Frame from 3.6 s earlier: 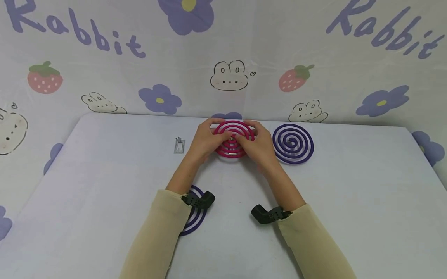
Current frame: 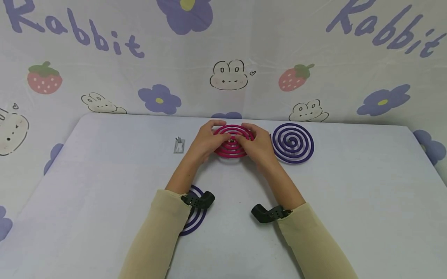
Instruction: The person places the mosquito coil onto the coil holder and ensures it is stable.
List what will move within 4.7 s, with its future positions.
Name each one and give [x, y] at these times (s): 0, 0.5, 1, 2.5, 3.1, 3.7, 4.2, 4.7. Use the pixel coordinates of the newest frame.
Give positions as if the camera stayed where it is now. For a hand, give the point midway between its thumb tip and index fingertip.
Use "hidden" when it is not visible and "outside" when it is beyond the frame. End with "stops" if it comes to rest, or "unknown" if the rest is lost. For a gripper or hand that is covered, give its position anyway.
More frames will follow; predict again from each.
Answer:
left hand: [232, 131] [232, 131] [232, 131] [231, 129] [229, 128] [224, 123] [210, 142] [189, 163]
right hand: [241, 131] [241, 131] [241, 132] [241, 130] [240, 127] [236, 125] [234, 139] [231, 153]

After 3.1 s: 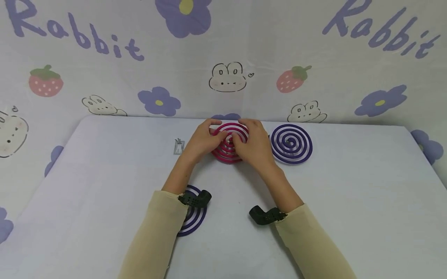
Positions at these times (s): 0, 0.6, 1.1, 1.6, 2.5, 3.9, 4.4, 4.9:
purple mosquito coil: [184, 210] [184, 210] [184, 210] [184, 210] [184, 210] [182, 209] [181, 203] [182, 190]
left hand: [228, 129] [223, 125] [210, 143] [188, 164] [185, 206] [183, 206] [184, 200] [185, 188]
right hand: [239, 128] [235, 126] [233, 140] [230, 154] [204, 189] [194, 200] [194, 196] [195, 186]

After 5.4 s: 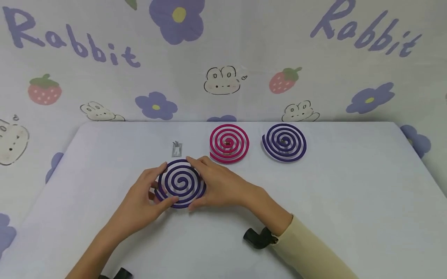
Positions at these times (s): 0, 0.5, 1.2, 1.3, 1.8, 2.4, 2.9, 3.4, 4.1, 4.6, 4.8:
purple mosquito coil: [180, 184] [177, 168] [172, 149] [171, 146] [172, 138] [173, 140] [174, 142] [175, 142] [175, 144] stops
left hand: [181, 178] [176, 161] [171, 140] [170, 139] [172, 131] [174, 133] [175, 134] stops
right hand: [194, 179] [192, 166] [186, 147] [185, 141] [186, 128] [187, 129] [187, 130] stops

